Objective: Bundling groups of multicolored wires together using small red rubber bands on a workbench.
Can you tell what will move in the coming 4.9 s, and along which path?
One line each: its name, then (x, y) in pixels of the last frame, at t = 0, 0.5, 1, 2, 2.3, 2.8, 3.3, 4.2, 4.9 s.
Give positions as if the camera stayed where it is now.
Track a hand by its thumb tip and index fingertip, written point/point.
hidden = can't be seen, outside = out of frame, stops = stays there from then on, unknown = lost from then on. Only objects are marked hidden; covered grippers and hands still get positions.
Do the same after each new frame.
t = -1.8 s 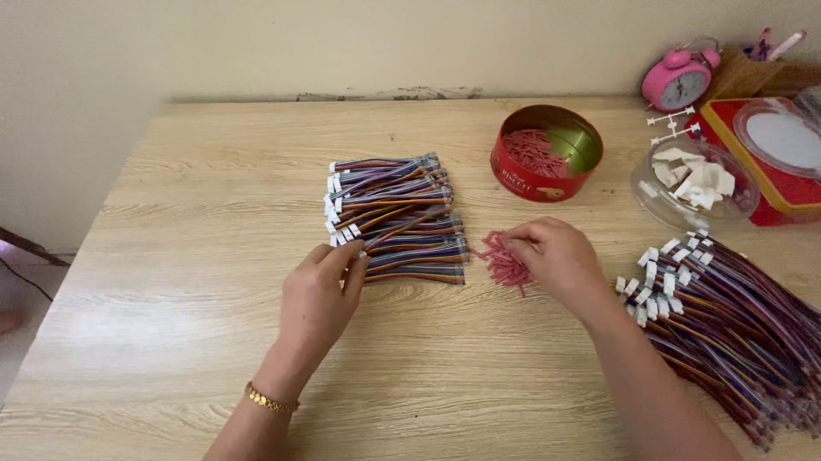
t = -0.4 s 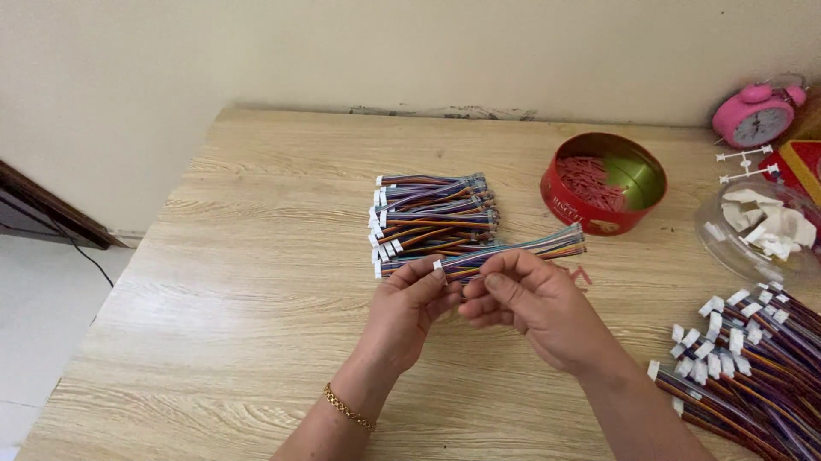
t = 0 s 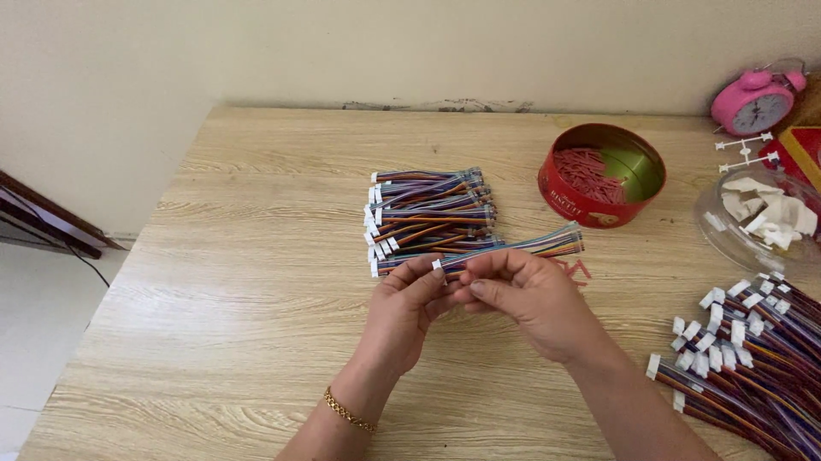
multicolored wire harness with white connector: (509, 252) (509, 257) (504, 254) (515, 269) (521, 274) (519, 286) (530, 288) (518, 294) (517, 295)
small red band: hidden hidden (469, 286) (463, 272) (461, 281) (451, 284) hidden hidden (448, 291)
left hand: (435, 271)/(438, 262) (436, 272)/(437, 259) (438, 273)/(437, 260) (442, 277)/(436, 257) (450, 281)/(443, 260) (447, 286)/(441, 262) (451, 291)/(444, 260) (450, 290)/(440, 261) (438, 285)/(431, 256)
right hand: (480, 281)/(470, 271) (476, 291)/(466, 270) (478, 283)/(470, 275) (471, 283)/(468, 249) (467, 299)/(463, 265) (459, 306)/(457, 271) (463, 309)/(458, 281) (460, 318)/(449, 281) (455, 311)/(453, 279)

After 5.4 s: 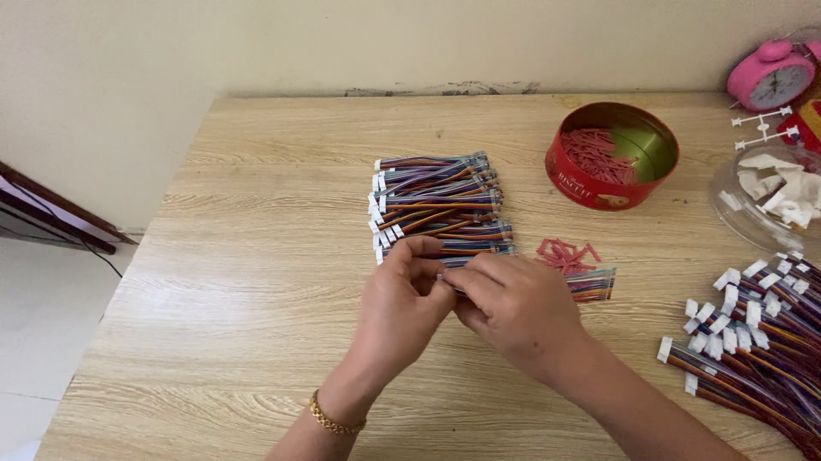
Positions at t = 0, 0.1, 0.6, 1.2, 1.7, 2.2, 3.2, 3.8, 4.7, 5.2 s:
multicolored wire harness with white connector: (526, 284) (524, 284) (503, 280) (477, 259) (470, 263) (435, 266) (488, 268) (528, 299) (533, 307) (536, 313)
multicolored wire harness with white connector: hidden hidden hidden hidden hidden (437, 180) (533, 280) (537, 308) (542, 313) (546, 311)
left hand: (448, 279)/(440, 248) (450, 280)/(441, 251) (432, 282)/(426, 253) (406, 271)/(412, 258) (404, 272)/(408, 261) (369, 272)/(379, 270) (428, 289)/(436, 284) (445, 321)/(456, 310) (441, 320)/(455, 313) (448, 310)/(464, 307)
right hand: (457, 309)/(450, 275) (458, 312)/(449, 275) (440, 300)/(431, 269) (415, 285)/(407, 258) (415, 289)/(402, 259) (400, 197)/(402, 189) (449, 293)/(472, 290) (461, 325)/(476, 317) (464, 331)/(484, 322) (468, 316)/(482, 316)

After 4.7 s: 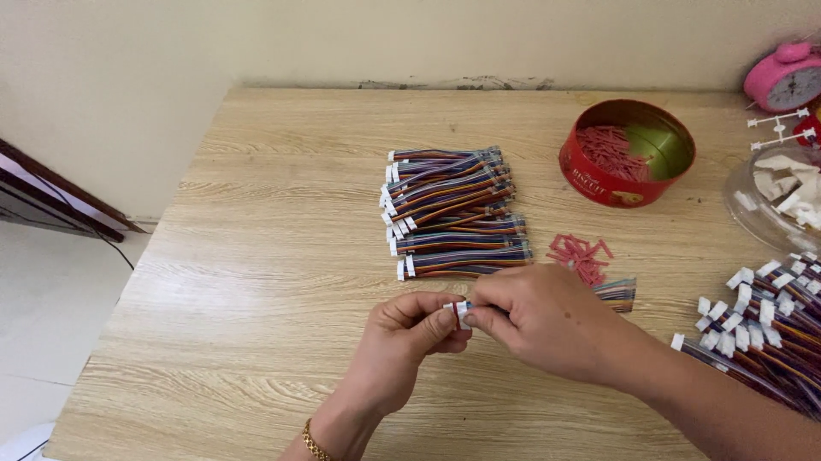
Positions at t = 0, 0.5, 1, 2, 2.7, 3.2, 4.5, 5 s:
multicolored wire harness with white connector: (539, 300) (542, 305) (539, 303) (539, 297) (531, 311) (543, 307) (494, 333) (448, 350)
multicolored wire harness with white connector: (548, 305) (552, 303) (545, 304) (550, 296) (539, 313) (557, 302) (537, 316) (640, 247)
small red band: (455, 315) (463, 306) (459, 312) (454, 297) (457, 302) (459, 306) hidden hidden
left hand: (447, 310)/(460, 304) (453, 301)/(470, 298) (454, 309)/(465, 307) (446, 287)/(461, 291) (443, 296)/(458, 297) (447, 304)/(464, 295) (412, 319)/(426, 311) (382, 227)/(376, 223)
right hand: (470, 321)/(489, 313) (474, 306)/(488, 307) (474, 314)/(484, 310) (461, 306)/(487, 304) (466, 314)/(480, 311) (472, 306)/(488, 304) (460, 318)/(473, 319) (592, 247)/(605, 235)

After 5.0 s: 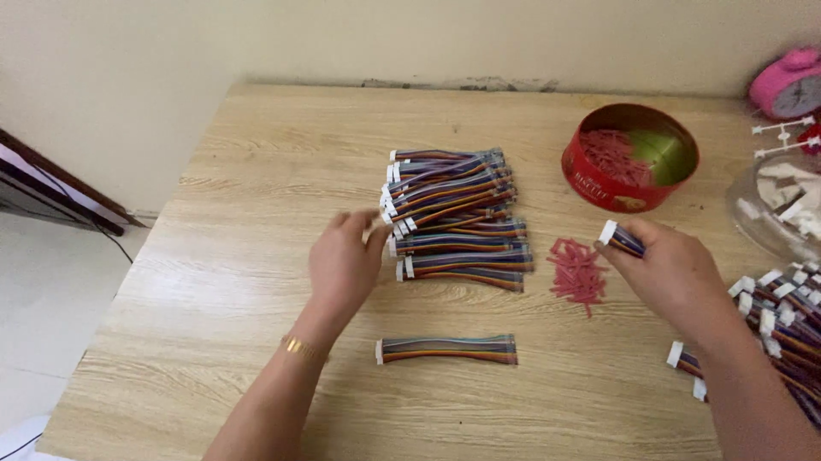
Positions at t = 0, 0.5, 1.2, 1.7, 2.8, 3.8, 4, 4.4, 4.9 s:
multicolored wire harness with white connector: (648, 254) (613, 239) (635, 229) (592, 343) (540, 339) (558, 330) (554, 332) (552, 324) (577, 333)
multicolored wire harness with white connector: hidden (439, 162) (433, 160) (518, 273) (528, 282) (556, 290) (556, 284) (551, 286) (574, 278)
left hand: (387, 227)/(380, 223) (389, 173)/(369, 175) (400, 175)/(385, 179) (444, 284)/(446, 265) (471, 311)/(471, 292) (466, 314)/(463, 288) (473, 314)/(470, 290) (476, 308)/(476, 282) (474, 305)/(472, 279)
right hand: (599, 253)/(612, 241) (568, 236)/(576, 227) (593, 230)/(597, 213) (552, 294)/(538, 297) (492, 332)/(477, 292) (522, 342)/(487, 290) (518, 346)/(475, 291) (502, 343)/(479, 291) (512, 344)/(487, 296)

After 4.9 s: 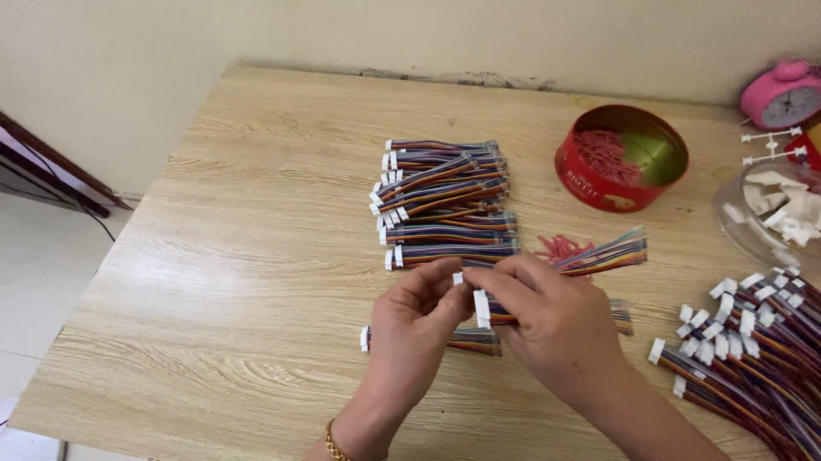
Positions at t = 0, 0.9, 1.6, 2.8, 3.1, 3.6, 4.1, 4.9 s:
multicolored wire harness with white connector: (554, 314) (555, 329) (559, 330) (545, 324) (552, 325) (552, 327) (551, 327) (567, 329)
multicolored wire harness with white connector: (554, 265) (569, 282) (571, 283) (556, 281) (556, 280) (555, 282) (555, 282) (534, 287)
left hand: (459, 286)/(459, 263) (474, 287)/(473, 275) (476, 291)/(471, 265) (467, 289)/(474, 276) (466, 291)/(466, 264) (469, 292)/(476, 284) (469, 292)/(470, 292) (453, 280)/(460, 282)
right hand: (494, 324)/(473, 276) (490, 332)/(479, 279) (498, 335)/(486, 282) (490, 332)/(476, 281) (495, 329)/(481, 280) (495, 344)/(481, 282) (494, 337)/(480, 283) (512, 356)/(518, 285)

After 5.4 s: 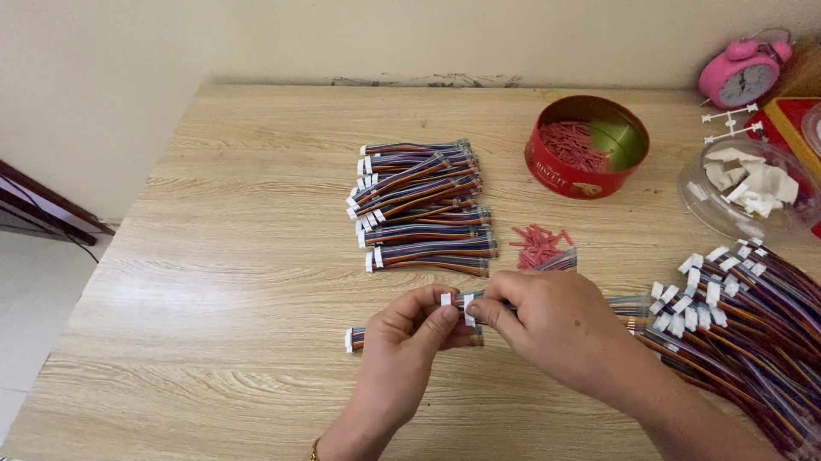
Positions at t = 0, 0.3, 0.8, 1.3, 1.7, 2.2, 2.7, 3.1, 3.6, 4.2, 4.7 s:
multicolored wire harness with white connector: (558, 310) (556, 312) (553, 313) (556, 314) (549, 317) (551, 314) (542, 322) (539, 302) (537, 299) (530, 289) (543, 306)
multicolored wire harness with white connector: (511, 283) (512, 285) (511, 291) (514, 298) (512, 301) (525, 302) (530, 316) (531, 302) (518, 293) (522, 301) (529, 298)
small red band: (454, 300) (461, 307) (457, 310) (462, 322) (459, 319) (462, 322) (463, 325) (458, 307) (450, 295) (460, 301) (461, 300)
left hand: (448, 309)/(457, 299) (453, 317)/(460, 304) (451, 319)/(461, 311) (452, 325)/(467, 318) (455, 326)/(465, 319) (453, 325)/(466, 316) (459, 335)/(465, 334) (446, 303)/(462, 301) (436, 288)/(452, 287) (445, 295)/(457, 294) (446, 295)/(464, 297)
right hand: (470, 310)/(496, 307) (477, 317)/(492, 315) (470, 320)/(484, 314) (475, 321)/(490, 313) (473, 326)/(487, 323) (476, 324)/(488, 320) (474, 332)/(489, 334) (470, 307)/(476, 306) (472, 309)/(481, 297) (468, 330)/(465, 274) (485, 332)/(457, 280)

